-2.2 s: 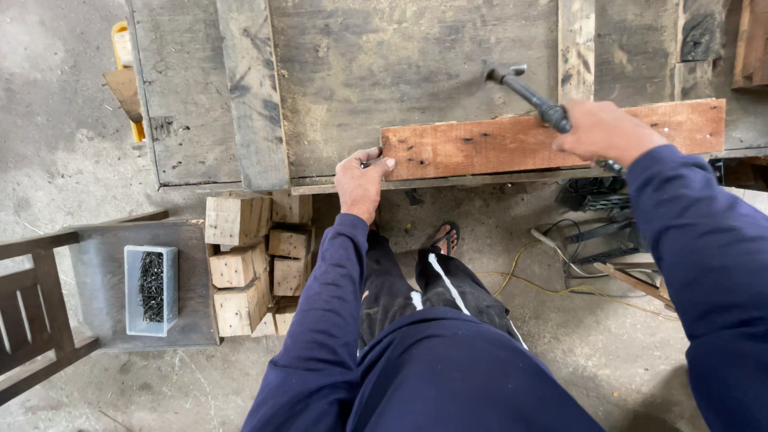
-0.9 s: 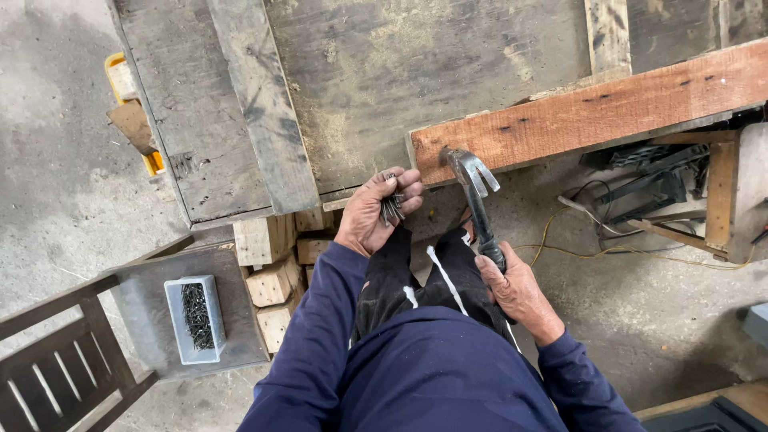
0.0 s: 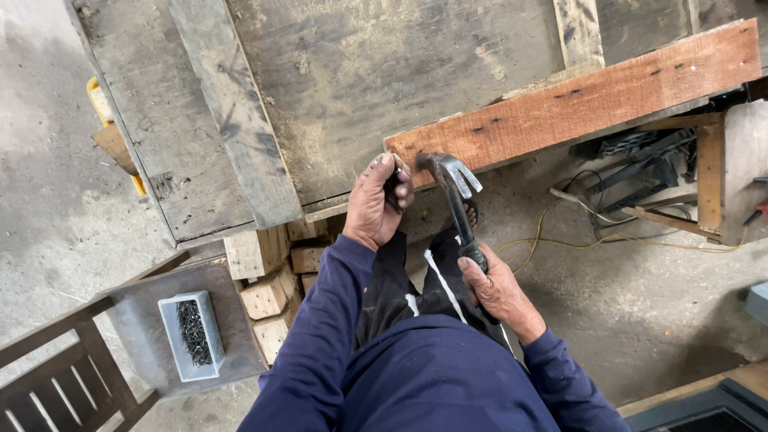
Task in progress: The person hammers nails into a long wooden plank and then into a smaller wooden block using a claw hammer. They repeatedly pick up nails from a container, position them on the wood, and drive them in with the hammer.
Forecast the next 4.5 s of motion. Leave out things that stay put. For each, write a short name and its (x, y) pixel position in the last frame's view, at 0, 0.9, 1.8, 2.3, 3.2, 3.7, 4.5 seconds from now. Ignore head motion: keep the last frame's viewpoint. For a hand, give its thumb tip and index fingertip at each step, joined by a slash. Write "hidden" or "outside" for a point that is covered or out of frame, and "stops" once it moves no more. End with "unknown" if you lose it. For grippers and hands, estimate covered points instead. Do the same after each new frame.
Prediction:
claw hammer with black grip: (460, 217) (462, 215) (460, 217) (468, 216) (473, 229) (476, 209) (482, 205)
bunch of dark nails: (392, 192) (395, 193) (374, 167) (393, 162) (389, 168) (390, 164) hidden
single steel nail: (397, 162) hidden hidden (410, 148) (413, 156) stops
left hand: (386, 157)/(394, 168) (376, 165)/(389, 173) (398, 155)/(396, 158) (414, 151)/(410, 148) (414, 162)/(407, 156) (412, 163)/(410, 157) (410, 198)/(380, 128)
right hand: (459, 260)/(463, 266) (462, 259)/(462, 261) (461, 259)/(466, 266) (467, 264)/(470, 268) (471, 280)/(477, 275) (478, 255)/(482, 264) (489, 247)/(492, 256)

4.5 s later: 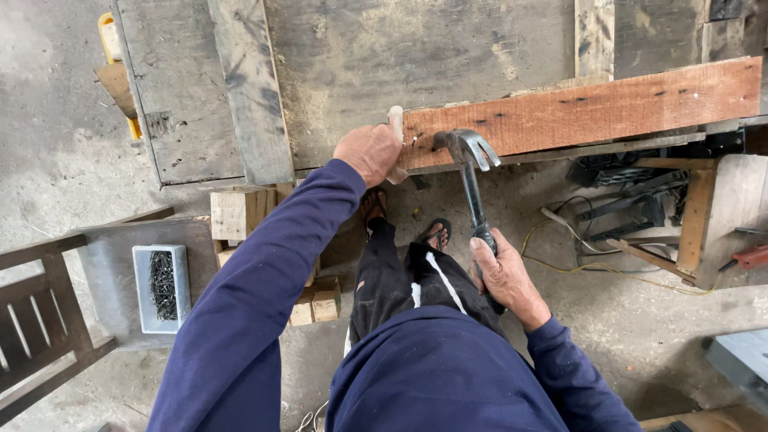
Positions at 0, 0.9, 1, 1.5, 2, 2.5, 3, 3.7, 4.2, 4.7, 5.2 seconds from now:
claw hammer with black grip: (474, 199) (474, 197) (475, 197) (481, 201) (517, 234) (495, 226) (510, 226) (469, 202) (461, 191) (458, 190) (471, 180)
long reddish wooden plank: (581, 115) (577, 115) (577, 115) (572, 117) (567, 116) (565, 116) (568, 114) (567, 121) stops
bunch of dark nails: hidden (380, 148) (386, 150) (378, 151) (376, 150) (376, 151) (373, 151) (358, 132) (351, 134) (347, 137) (344, 140)
left hand: (405, 182)/(386, 108) (402, 148)/(395, 152) (403, 145)/(395, 151) (399, 145)/(381, 138) (395, 144)/(384, 144) (393, 144)/(385, 142) (392, 144)/(382, 142) (357, 119)/(364, 130) (352, 124)/(361, 134) (346, 123)/(357, 133) (343, 124)/(354, 135)
right hand: (473, 242)/(476, 252) (475, 242)/(476, 251) (473, 241)/(476, 250) (478, 242)/(480, 249) (526, 245)/(503, 264) (506, 232)/(482, 251) (509, 269)/(501, 280) (466, 240)/(473, 247) (477, 235)/(485, 236) (465, 230)/(477, 233) (482, 224)/(491, 235)

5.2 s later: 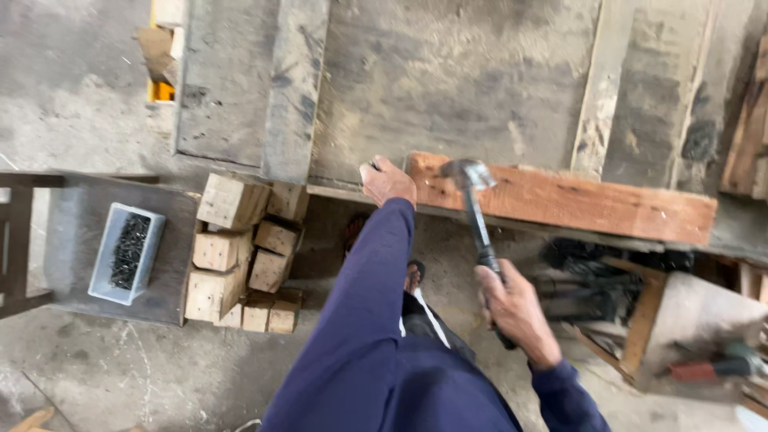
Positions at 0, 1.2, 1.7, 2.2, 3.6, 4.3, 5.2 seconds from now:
claw hammer with black grip: (479, 228) (500, 248) (464, 246) (456, 245) (552, 256) (636, 416) (472, 240)
bunch of dark nails: (372, 166) (421, 202) (439, 189) (426, 180) (432, 132) (424, 129) (416, 125)
left hand: (376, 153)/(381, 164) (423, 174)/(431, 170) (443, 172)/(441, 175) (447, 162)/(443, 164) (446, 121)/(443, 131) (432, 125)/(431, 126) (430, 122)/(426, 129)
right hand: (481, 268)/(486, 280) (489, 291)/(486, 297) (453, 277)/(447, 287) (440, 267)/(432, 267) (522, 281)/(507, 283) (561, 354)/(529, 301) (469, 272)/(460, 283)

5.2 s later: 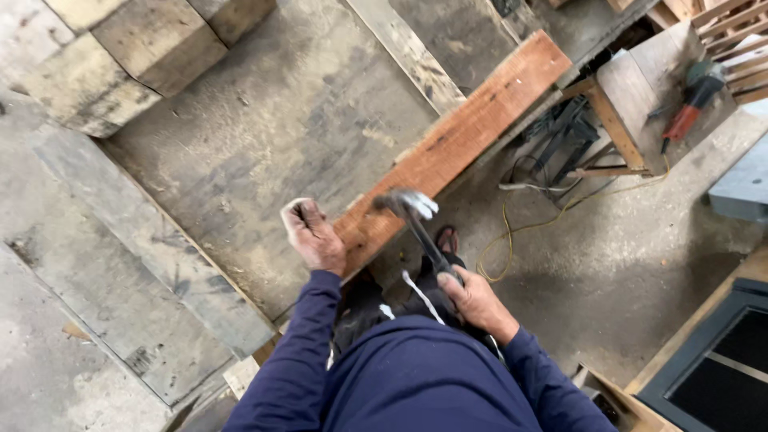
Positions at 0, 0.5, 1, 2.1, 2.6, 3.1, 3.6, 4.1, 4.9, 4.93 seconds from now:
claw hammer with black grip: (426, 242) (454, 90) (443, 69) stops
long reddish wooden plank: (446, 150) (446, 150) (446, 157) (451, 163) (452, 164) (447, 171) (450, 160) stops
left hand: (307, 203)/(311, 208) (449, 210)/(441, 217) (431, 206)/(421, 215) (404, 207)/(414, 223) (398, 211)/(409, 217) (451, 211)/(433, 220) (438, 218)/(423, 224) (455, 218)/(432, 213) (533, 332)/(522, 308) (532, 330)/(520, 307)
right hand: (441, 281)/(445, 290) (503, 110)/(507, 83) (517, 87)/(511, 69) (479, 200)/(468, 170) (473, 186)/(451, 155) (466, 192)/(455, 149) (460, 183)/(445, 151) (459, 191)/(461, 157) (382, 250)/(371, 214) (382, 251)/(371, 216)

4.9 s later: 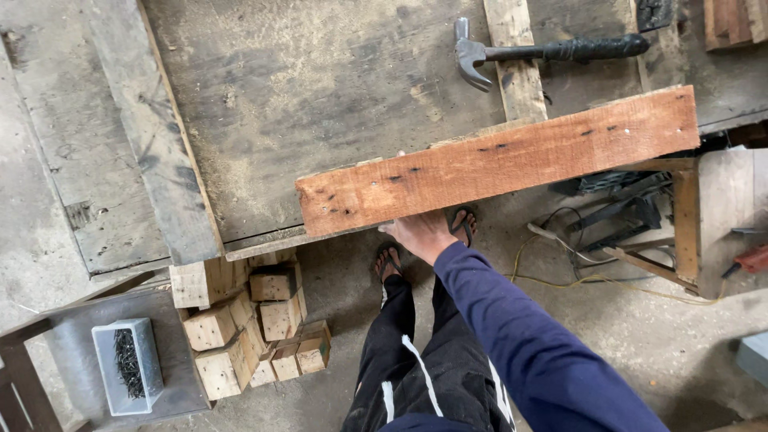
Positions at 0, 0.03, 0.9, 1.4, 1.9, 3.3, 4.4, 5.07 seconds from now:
long reddish wooden plank: (499, 160) (499, 160) (499, 160) (487, 161) (504, 161) (499, 157) (500, 150) (504, 141)
pale wooden block: (470, 136) (469, 135) (478, 123) (470, 133) (487, 133) (488, 126) (474, 126) (480, 119)
left hand: (498, 419)/(498, 382) (497, 416)/(497, 380) (451, 212)/(433, 217) (443, 212)/(434, 218) (449, 211)/(442, 223) (441, 194)/(437, 214) (387, 144)/(389, 131) (456, 168)/(425, 139)
right hand: (382, 231)/(387, 188) (382, 231)/(386, 190) (512, 199)/(541, 160) (496, 181)/(511, 133) (501, 204)/(503, 148) (492, 197)/(502, 138) (387, 199)/(393, 164) (421, 232)/(429, 211)

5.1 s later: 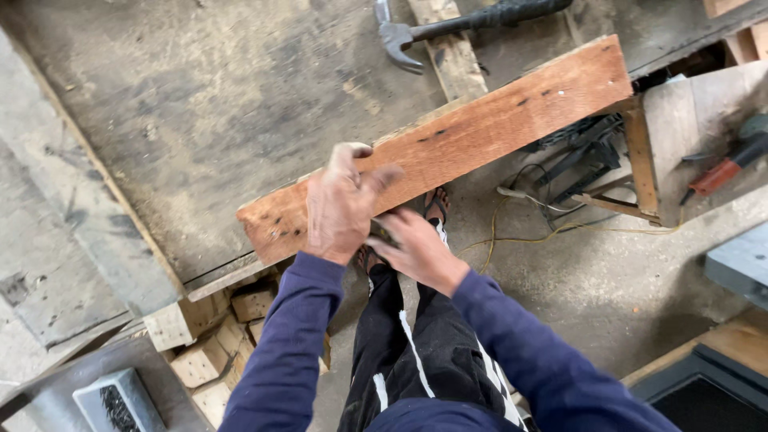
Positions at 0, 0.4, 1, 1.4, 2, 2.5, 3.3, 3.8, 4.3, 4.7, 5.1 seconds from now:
claw hammer with black grip: (462, 23) (462, 23) (462, 23) (462, 23) (462, 23) (462, 23) (462, 23) (464, 54) (480, 4) (578, 199) (548, 278)
long reddish wooden plank: (440, 146) (443, 151) (448, 146) (441, 148) (460, 144) (445, 151) (473, 139) stops
bunch of dark nails: hidden hidden hidden hidden hidden (334, 173) (334, 191) (454, 157) (454, 148) (431, 159) (399, 156)
pale wooden block: (414, 124) (429, 119) (441, 113) (436, 114) (426, 127) (426, 127) (426, 127) (426, 127) (426, 127) hidden hidden
single steel nail: hidden hidden hidden hidden hidden hidden hidden hidden hidden (465, 130) (433, 145)
left hand: (399, 178)/(362, 151) (411, 212)/(376, 140) (410, 209)/(373, 139) (417, 215)/(375, 140) (404, 197)/(364, 154) (347, 168)/(350, 167) (328, 160)/(335, 159) (435, 121)/(436, 121) (449, 117)/(440, 129) (428, 125)/(447, 133) (430, 157)/(433, 153)
right hand: (380, 242)/(384, 219) (451, 193)/(463, 150) (450, 183)/(450, 124) (458, 187)/(447, 151) (455, 199)/(475, 141) (346, 246)/(349, 201) (419, 262)/(416, 238) (463, 72)/(452, 39) (500, 16)/(510, 18) (533, 275)/(537, 252) (509, 328)/(511, 312)

